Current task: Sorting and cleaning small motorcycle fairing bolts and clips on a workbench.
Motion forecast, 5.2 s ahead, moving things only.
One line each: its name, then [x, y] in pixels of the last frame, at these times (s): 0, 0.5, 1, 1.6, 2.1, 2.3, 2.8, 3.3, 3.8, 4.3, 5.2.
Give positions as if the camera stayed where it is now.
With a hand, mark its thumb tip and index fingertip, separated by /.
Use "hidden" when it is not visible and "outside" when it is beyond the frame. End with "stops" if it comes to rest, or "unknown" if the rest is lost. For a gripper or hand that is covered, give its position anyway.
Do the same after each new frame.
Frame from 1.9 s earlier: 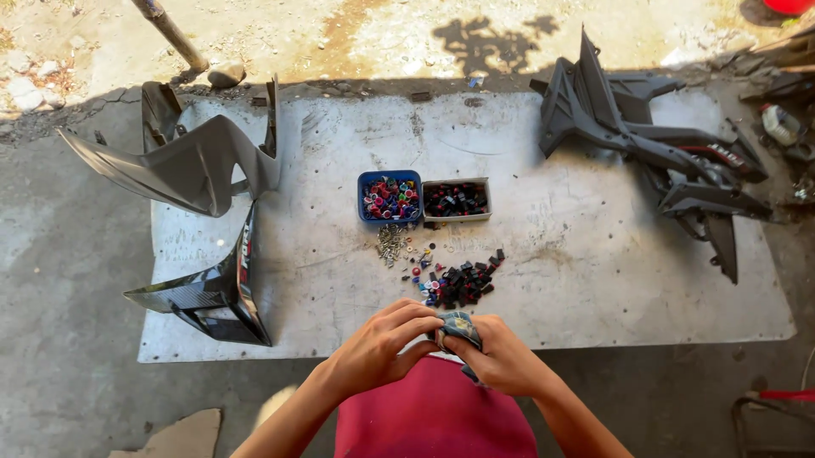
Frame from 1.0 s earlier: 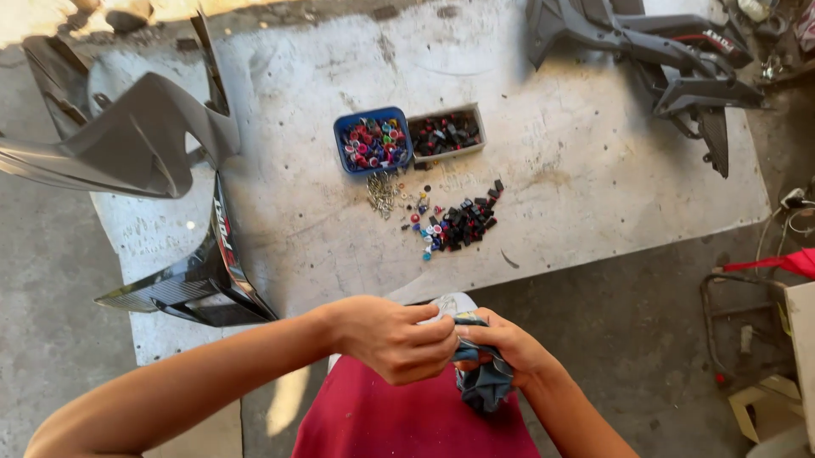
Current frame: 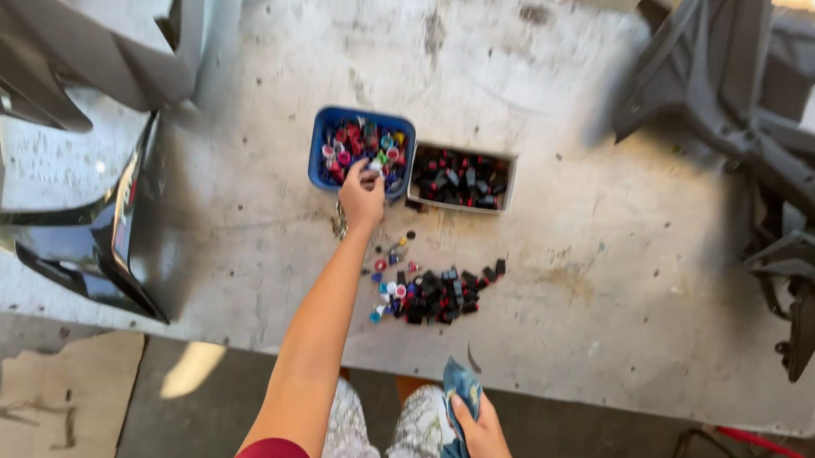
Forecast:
blue patterned cloth: [458, 401] [454, 412] [446, 421] outside outside outside outside outside outside outside outside
red capped bolt: [413, 267] [404, 282] [395, 299] outside outside outside outside hidden hidden hidden outside
left hand: [378, 185]/[367, 170] [411, 283]/[415, 275] [400, 309]/[403, 293] outside outside outside outside outside outside outside outside
right hand: [456, 405]/[451, 398] [448, 402]/[443, 399] [437, 413]/[434, 407] outside outside outside outside outside outside outside outside

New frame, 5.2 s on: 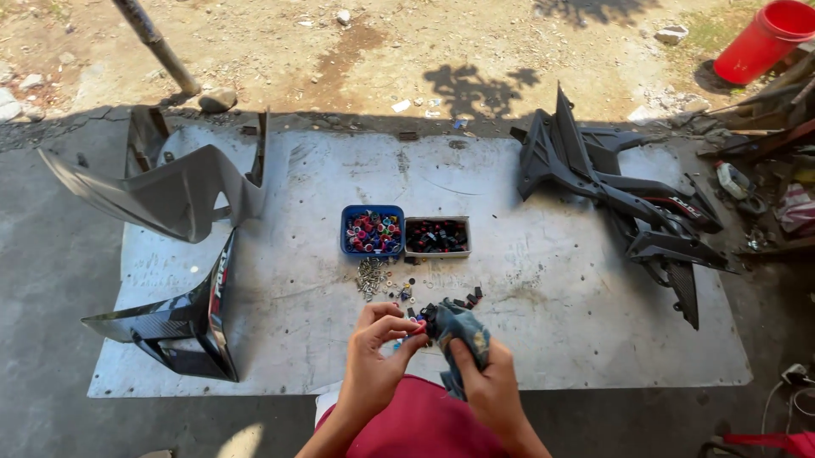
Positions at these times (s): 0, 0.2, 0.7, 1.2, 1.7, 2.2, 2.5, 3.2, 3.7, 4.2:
blue patterned cloth: [458, 340] [476, 346] [493, 376] [435, 386] [410, 410] [431, 440] [449, 423] [432, 332] [393, 358] [401, 360]
red capped bolt: [418, 328] [453, 327] [476, 360] [358, 295] hidden hidden hidden hidden hidden hidden
red capped bolt: [392, 304] [392, 304] [392, 304] [392, 304] [392, 304] [392, 304] [394, 305] [402, 312] [367, 344] [379, 356]
left hand: [425, 338]/[424, 330] [460, 340]/[459, 340] [477, 375]/[474, 372] [361, 306]/[355, 303] [349, 260]/[349, 263] [378, 317]/[378, 308] [384, 325]/[385, 323] [400, 320]/[404, 306] [360, 345]/[362, 357] [378, 349]/[379, 349]
right hand: [457, 343]/[447, 341] [468, 357]/[460, 360] [480, 365]/[481, 380] [430, 343]/[431, 360] [415, 401]/[409, 415] [434, 421]/[423, 430] [451, 404]/[443, 415] [418, 335]/[418, 340] [368, 373]/[366, 364] [388, 369]/[389, 361]

